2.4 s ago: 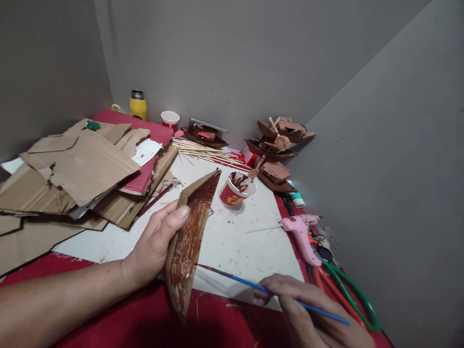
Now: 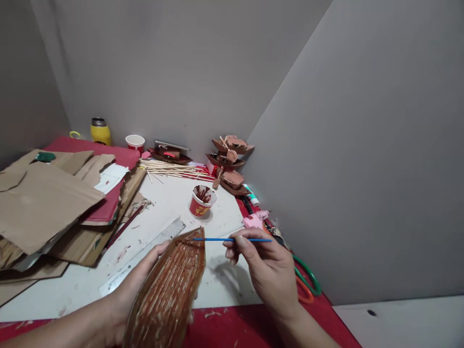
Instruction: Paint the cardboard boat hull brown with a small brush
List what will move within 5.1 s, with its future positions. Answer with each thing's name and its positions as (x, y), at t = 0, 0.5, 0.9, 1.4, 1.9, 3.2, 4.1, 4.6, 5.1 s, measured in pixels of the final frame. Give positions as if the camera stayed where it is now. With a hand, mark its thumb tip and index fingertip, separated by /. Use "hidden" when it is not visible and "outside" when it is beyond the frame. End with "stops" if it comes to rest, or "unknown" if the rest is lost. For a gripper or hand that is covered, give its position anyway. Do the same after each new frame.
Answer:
cardboard boat hull: (168, 295) (171, 293) (169, 295) (171, 291) (171, 288) (169, 290) (171, 289) (167, 298) (169, 306)
small blue paintbrush: (228, 240) (225, 247) (228, 246) (237, 237) (225, 247) (250, 192) (231, 190) (222, 242) (203, 260)
left hand: (171, 244)/(191, 281) (178, 250)/(189, 266) (178, 251)/(189, 263) (181, 246)/(193, 263) (176, 246)/(189, 259) (172, 245)/(182, 273) (164, 240)/(194, 276) (167, 244)/(198, 278) (169, 248)/(204, 286)
right hand: (238, 236)/(232, 239) (233, 245)/(228, 245) (236, 242)/(231, 244) (241, 235)/(237, 236) (236, 245)/(229, 245) (256, 191)/(253, 192) (233, 188)/(235, 190) (240, 230)/(235, 234) (218, 247)/(214, 252)

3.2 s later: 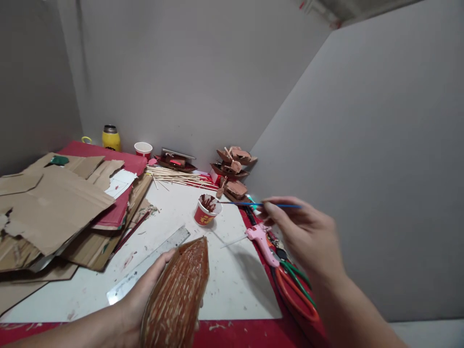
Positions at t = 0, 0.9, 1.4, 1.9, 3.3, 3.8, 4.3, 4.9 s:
cardboard boat hull: (178, 299) (178, 297) (174, 307) (176, 315) (178, 311) stops
small blue paintbrush: (257, 204) (238, 201) (231, 252) (212, 269) (235, 251) (236, 258) (239, 256) (248, 257)
left hand: (180, 252)/(191, 281) (172, 248)/(201, 285) (174, 251)/(205, 288) (175, 255)/(211, 296) (182, 257)/(209, 296) (184, 258)/(209, 294) (185, 259)/(208, 296) (182, 254)/(207, 296)
right hand: (264, 204)/(260, 204) (241, 199)/(242, 202) (250, 241)/(244, 245) (228, 257)/(223, 262) (245, 246)/(239, 250) (244, 259)/(237, 258) (247, 259)/(243, 253) (254, 260)/(250, 254)

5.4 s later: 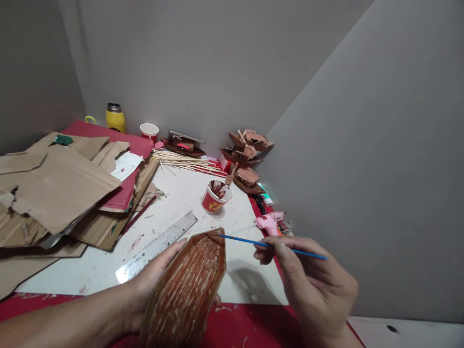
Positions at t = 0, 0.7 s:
small blue paintbrush: (270, 246) (245, 279)
right hand: (272, 249)/(270, 243) (263, 281)/(253, 277)

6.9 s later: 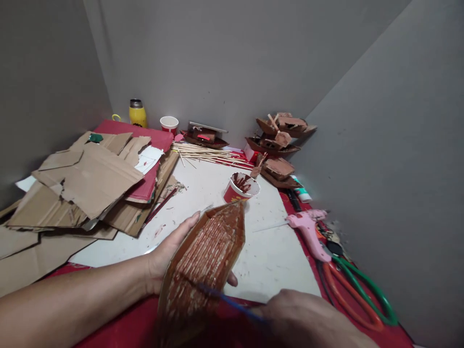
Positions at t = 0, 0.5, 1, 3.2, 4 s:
cardboard boat hull: (200, 266) (195, 251) (176, 219) (183, 248) (186, 243)
small blue paintbrush: hidden hidden (274, 275) (268, 262) (268, 262)
left hand: (197, 216)/(234, 260) (194, 203)/(219, 231) (172, 228)/(170, 190) (176, 268)/(171, 214) (179, 260)/(174, 207)

